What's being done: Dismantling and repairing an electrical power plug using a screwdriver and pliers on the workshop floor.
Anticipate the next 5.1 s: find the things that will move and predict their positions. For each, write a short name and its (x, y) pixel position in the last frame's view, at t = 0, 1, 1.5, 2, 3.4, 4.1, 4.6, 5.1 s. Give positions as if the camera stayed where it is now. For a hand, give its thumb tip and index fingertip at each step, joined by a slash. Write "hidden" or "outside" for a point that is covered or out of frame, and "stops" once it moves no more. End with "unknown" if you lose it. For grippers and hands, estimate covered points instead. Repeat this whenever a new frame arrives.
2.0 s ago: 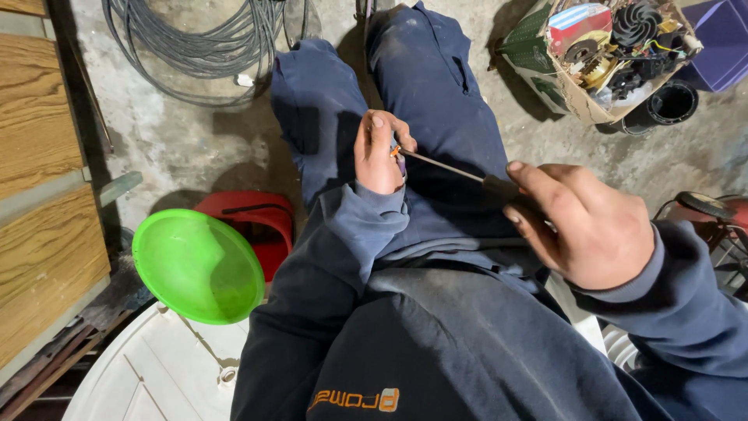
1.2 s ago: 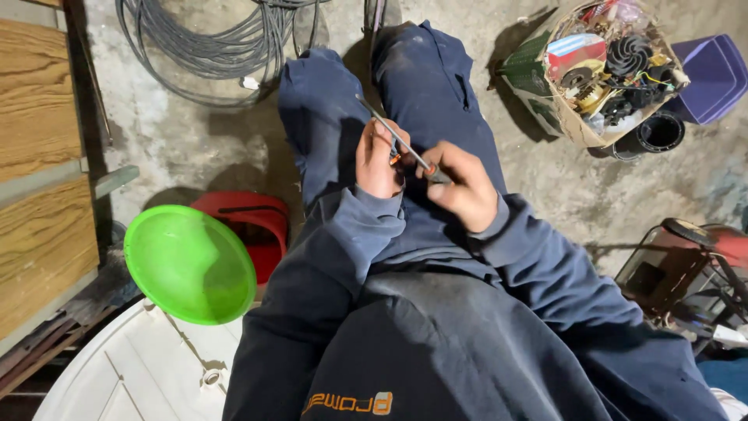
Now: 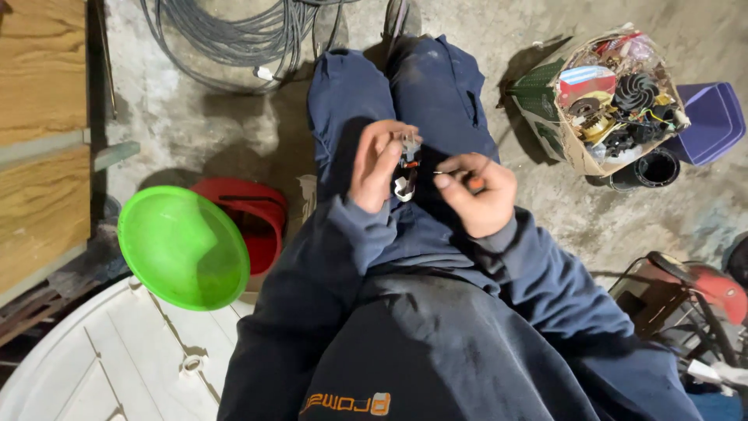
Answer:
screwdriver with black and orange handle: (465, 179) (501, 171) hidden hidden (386, 191) (376, 195) (374, 202) (374, 205)
grey electrical plug insert: (409, 149) (431, 109) (431, 109) (431, 109) (326, 125) (323, 130) (322, 130) (320, 137)
purple power cable: (410, 177) (417, 148) (417, 148) (417, 148) (326, 155) hidden hidden hidden
white plug housing: (403, 189) (404, 165) (404, 165) (404, 165) (325, 169) (326, 172) stops
left hand: (394, 145)/(400, 133) outside outside (118, 129)/(124, 122) (296, 78)/(320, 109) (293, 83)/(317, 115) (290, 84)/(317, 116) (292, 91)/(316, 122)
right hand: (434, 187)/(437, 179) (479, 173)/(483, 157) unknown

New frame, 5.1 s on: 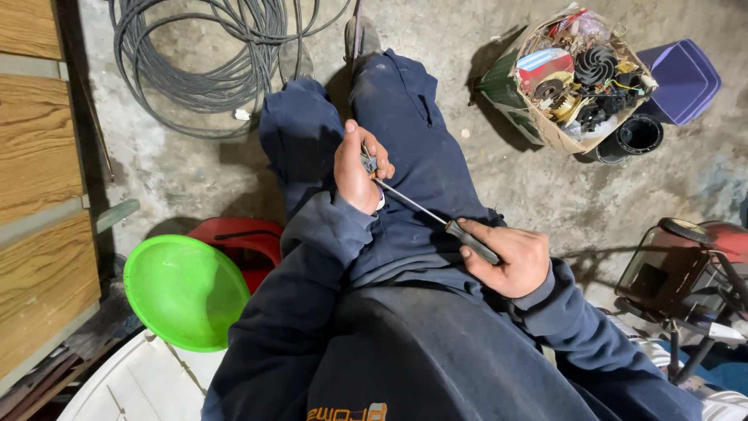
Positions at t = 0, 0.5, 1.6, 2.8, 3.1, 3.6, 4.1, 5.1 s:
screwdriver with black and orange handle: (450, 226) (447, 221) (417, 201) (423, 190) (426, 204) (431, 194) (437, 199) (432, 211)
grey electrical plug insert: (369, 163) (372, 165) (336, 169) (340, 169) (346, 167) (343, 167) (345, 170) (347, 177)
purple power cable: hidden hidden (352, 194) (359, 198) (363, 196) (366, 199) (364, 200) (370, 205)
left hand: (344, 125)/(369, 150) (356, 129)/(373, 157) (300, 150)/(329, 167) (309, 147)/(336, 167) (319, 144)/(344, 166) (322, 142)/(346, 164) (322, 146)/(346, 169) (324, 155)/(350, 175)
right hand: (465, 247)/(462, 222) (460, 247)/(459, 217) (451, 226)/(417, 205) (452, 225)/(440, 180) (460, 231)/(446, 204) (468, 243)/(457, 201) (470, 231)/(467, 191) (472, 255)/(441, 235)

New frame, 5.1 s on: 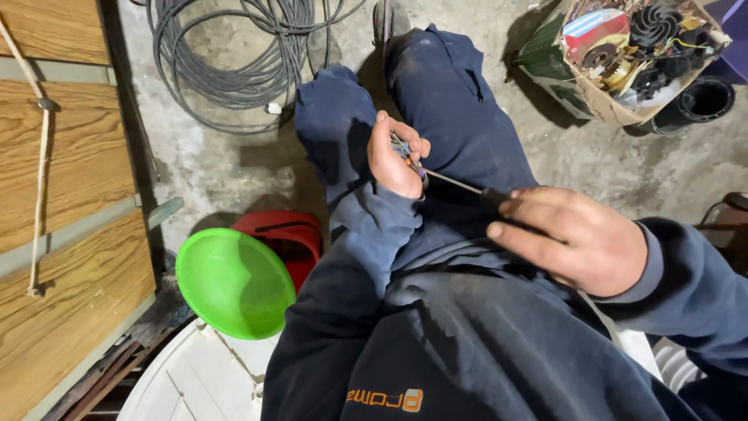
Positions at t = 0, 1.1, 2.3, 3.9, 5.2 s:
screwdriver with black and orange handle: (489, 195) (588, 197) (482, 182) (644, 59) (545, 61)
grey electrical plug insert: (401, 149) (412, 153) (376, 122) (376, 122) (438, 52)
purple power cable: (420, 172) (419, 174) hidden (572, 55) (443, 124)
white plug housing: hidden (433, 193) (393, 97) stops
left hand: (378, 116)/(402, 140) (384, 114)/(407, 143) (421, 118)/(429, 107) unknown
right hand: (525, 248)/(495, 223) (622, 213)/(660, 169) (452, 178)/(457, 172) (622, 72)/(630, 55) (507, 80)/(486, 44)

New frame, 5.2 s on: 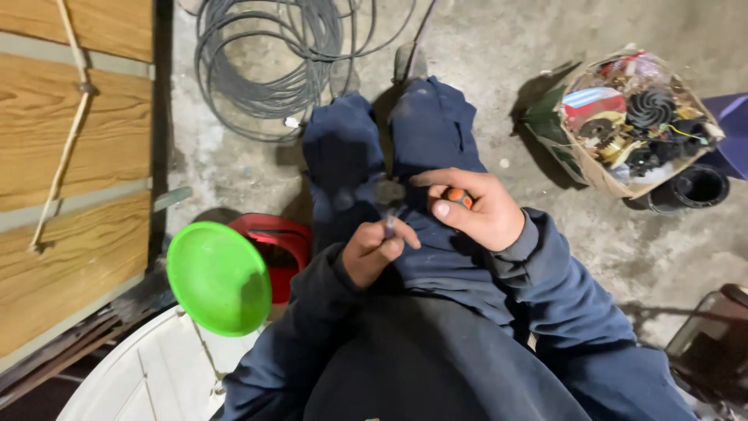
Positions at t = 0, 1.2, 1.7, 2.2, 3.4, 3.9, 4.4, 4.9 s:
screwdriver with black and orange handle: (457, 198) hidden hidden (444, 278) (520, 225) (494, 244) (494, 267) (483, 241)
grey electrical plug insert: (389, 193) (379, 247) (369, 266) (373, 263) (335, 257) (333, 256) (339, 252) (346, 248)
purple power cable: (389, 228) hidden (380, 200) stops
left hand: (397, 236)/(411, 239) (381, 236)/(412, 212) (340, 242)/(341, 212) (388, 267)/(391, 241) (366, 263)/(375, 237) (354, 259)/(376, 225) (358, 259)/(375, 226) (364, 255)/(367, 215)
right hand: (434, 208)/(419, 183) (401, 251)/(400, 242) (402, 264)/(406, 257) (414, 266)/(424, 261) (614, 220)/(574, 214) (576, 246)/(554, 221) (555, 300)/(560, 263) (522, 249)/(512, 231)

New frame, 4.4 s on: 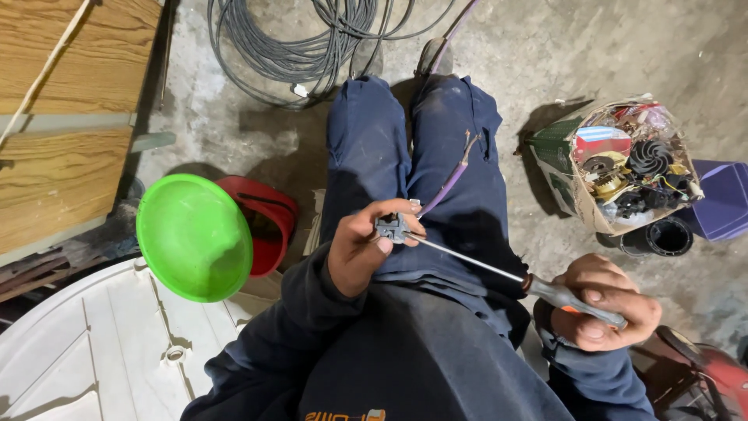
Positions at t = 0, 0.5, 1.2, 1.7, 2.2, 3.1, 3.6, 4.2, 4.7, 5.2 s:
screwdriver with black and orange handle: (526, 282) (514, 253) (520, 249) (507, 245) (492, 238) (462, 258) (456, 261) (460, 258) (461, 252) (466, 244)
grey electrical plug insert: (392, 228) (401, 226) (410, 232) (414, 234) (413, 235) (404, 214) (395, 216) (395, 218) (406, 228) (410, 234)
left hand: (390, 242)/(414, 213) (397, 239)/(410, 199) (406, 244)/(420, 207) (411, 249)/(424, 217) (412, 252)/(421, 223) (417, 239)/(401, 199) (410, 239)/(391, 200) (414, 239)/(394, 205) (417, 238)/(397, 214) (417, 241)/(404, 219)
right hand: (587, 328)/(598, 292) (554, 270)/(547, 249) (533, 259)/(544, 228) (519, 247)/(517, 226) (502, 242)/(508, 231) (473, 272)/(470, 261) (467, 271)/(460, 261) (469, 269)/(463, 258) (470, 264)/(469, 255) (473, 250)/(480, 243)

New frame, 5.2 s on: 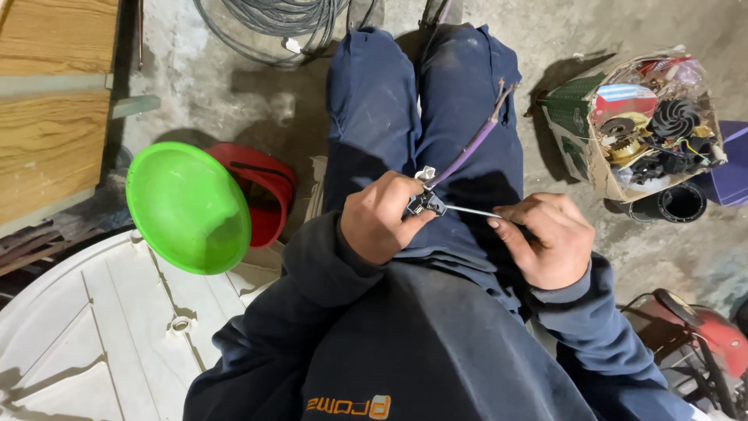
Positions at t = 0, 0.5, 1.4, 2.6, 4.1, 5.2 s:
screwdriver with black and orange handle: (485, 214) (479, 209) (469, 210) (468, 188) (500, 207) (511, 179)
grey electrical plug insert: (425, 203) (427, 204) (424, 202) (415, 144) (401, 164) (410, 162)
purple power cable: (467, 151) (467, 151) (467, 151) (440, 195) (455, 202) (443, 197)
white plug housing: (425, 174) (425, 174) (425, 174) (439, 232) (419, 226) (419, 226)
left hand: (432, 211)/(419, 187) (434, 211)/(418, 192) (436, 208)/(416, 191) (398, 153)/(412, 115) (416, 174)/(422, 150) (443, 162)/(440, 158)
right hand: (493, 221)/(500, 213) (488, 215)/(496, 211) (478, 216)/(485, 206) (454, 196)/(441, 209) (473, 171)/(481, 159) (473, 171)/(476, 159)

